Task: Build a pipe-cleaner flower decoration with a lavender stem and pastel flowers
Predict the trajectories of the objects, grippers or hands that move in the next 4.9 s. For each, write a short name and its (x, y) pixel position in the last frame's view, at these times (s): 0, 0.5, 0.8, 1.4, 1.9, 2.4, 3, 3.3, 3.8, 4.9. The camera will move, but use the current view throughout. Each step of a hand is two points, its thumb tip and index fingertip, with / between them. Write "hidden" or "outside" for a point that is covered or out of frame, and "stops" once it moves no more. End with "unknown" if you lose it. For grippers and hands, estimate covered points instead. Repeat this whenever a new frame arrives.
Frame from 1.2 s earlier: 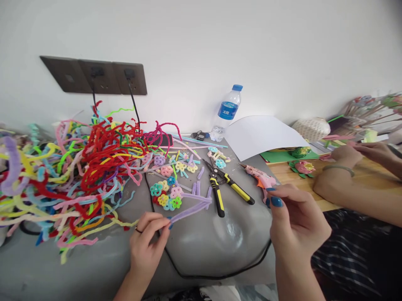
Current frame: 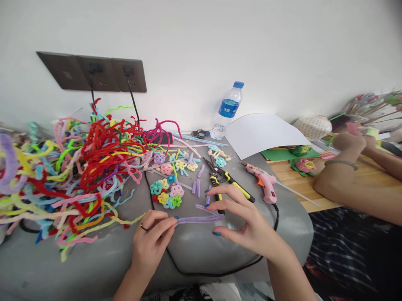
long folded lavender pipe cleaner: (200, 219) (201, 222) (201, 222) (201, 222) (200, 222) (200, 220) (200, 222) (200, 223) (194, 211) (192, 205)
right hand: (211, 226)/(208, 211) (210, 232)/(207, 219) (211, 234)/(205, 221) (208, 230)/(204, 225) (210, 221)/(204, 223) (210, 218)/(206, 221) (210, 219)/(206, 223) (210, 219)/(206, 222) (230, 193)/(229, 178) unknown

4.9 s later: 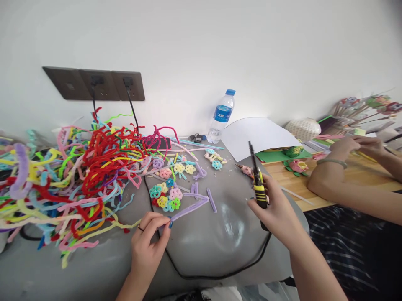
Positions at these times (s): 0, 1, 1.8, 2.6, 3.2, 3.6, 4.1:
long folded lavender pipe cleaner: (190, 207) (180, 201) (189, 217) (190, 222) stops
black and yellow pliers: hidden (228, 198) (224, 211) (221, 217) stops
left hand: (164, 221)/(170, 225) (156, 218)/(161, 219) (159, 221)/(164, 225) (159, 220)/(164, 225) (157, 223)/(162, 228) (161, 223)/(165, 228) (160, 225)/(165, 230)

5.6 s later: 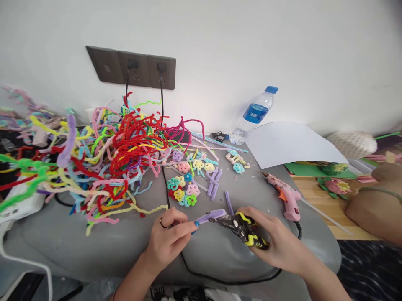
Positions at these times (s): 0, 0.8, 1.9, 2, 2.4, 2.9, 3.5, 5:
black and yellow pliers: (243, 228) (243, 229) (249, 222) (249, 221) (250, 220) (251, 217) (252, 214) (238, 180)
left hand: (188, 227)/(198, 227) (192, 221)/(195, 225) (191, 218)/(196, 224) (191, 218)/(196, 225) (191, 218)/(196, 225) (193, 219)/(196, 225) (192, 216)/(194, 222) (187, 217)/(191, 222)
right hand: (255, 237)/(235, 217) (252, 236)/(234, 218) (267, 227)/(244, 202) (267, 225)/(244, 202) (271, 223)/(246, 202) unknown

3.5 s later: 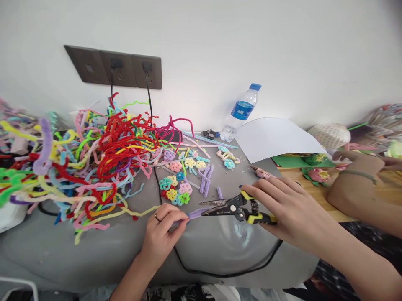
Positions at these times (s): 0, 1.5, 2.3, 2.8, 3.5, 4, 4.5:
long folded lavender pipe cleaner: (197, 213) (196, 214) (200, 223) (200, 226) (200, 224) (201, 220) (202, 219)
black and yellow pliers: (242, 208) (229, 176) stops
left hand: (185, 215)/(187, 220) (180, 216)/(184, 221) (183, 224)/(190, 227) (185, 225)/(191, 230) (187, 224)/(193, 229) (192, 222)/(194, 223) (192, 222)/(196, 225)
right hand: (259, 209)/(240, 191) (224, 177)/(232, 169) (213, 219)/(210, 223) (212, 222)/(210, 227) (214, 216)/(212, 226) (215, 215)/(212, 223) (214, 213)/(212, 220)

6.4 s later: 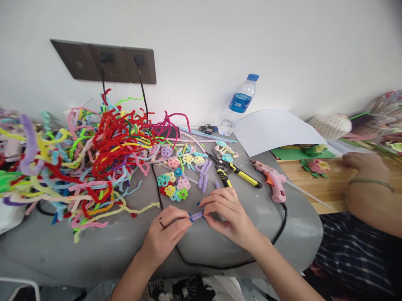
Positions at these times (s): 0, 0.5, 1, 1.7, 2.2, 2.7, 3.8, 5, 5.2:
right hand: (206, 209)/(206, 218) (206, 207)/(205, 215) (204, 208)/(204, 217) (205, 218)/(204, 218) (204, 218)/(204, 216) (208, 214)/(207, 218) (203, 214)/(203, 218) (200, 216)/(198, 205) (204, 212)/(203, 209)

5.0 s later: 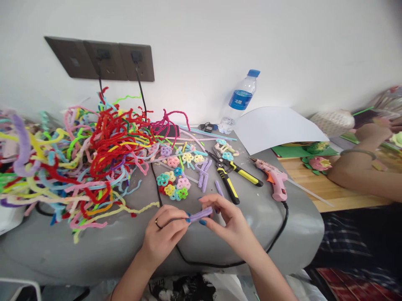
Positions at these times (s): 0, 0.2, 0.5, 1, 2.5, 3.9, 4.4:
long folded lavender pipe cleaner: (199, 215) (198, 215) (198, 215) (198, 213) (194, 199) (201, 174) (202, 174)
black and yellow pliers: (229, 171) (229, 171) (229, 171) (229, 171) (231, 173) (235, 192) (236, 193)
left hand: (186, 219)/(190, 226) (186, 217)/(189, 224) (185, 216)/(188, 224) (184, 215)/(188, 223) (189, 207)/(186, 207) (196, 183)/(192, 184) (197, 184)/(193, 185)
right hand: (200, 215)/(198, 205) (204, 211)/(203, 208) (205, 210)/(204, 210) (206, 209)/(207, 210) (228, 181)/(236, 164) (238, 206)/(232, 189) (239, 208)/(233, 196)

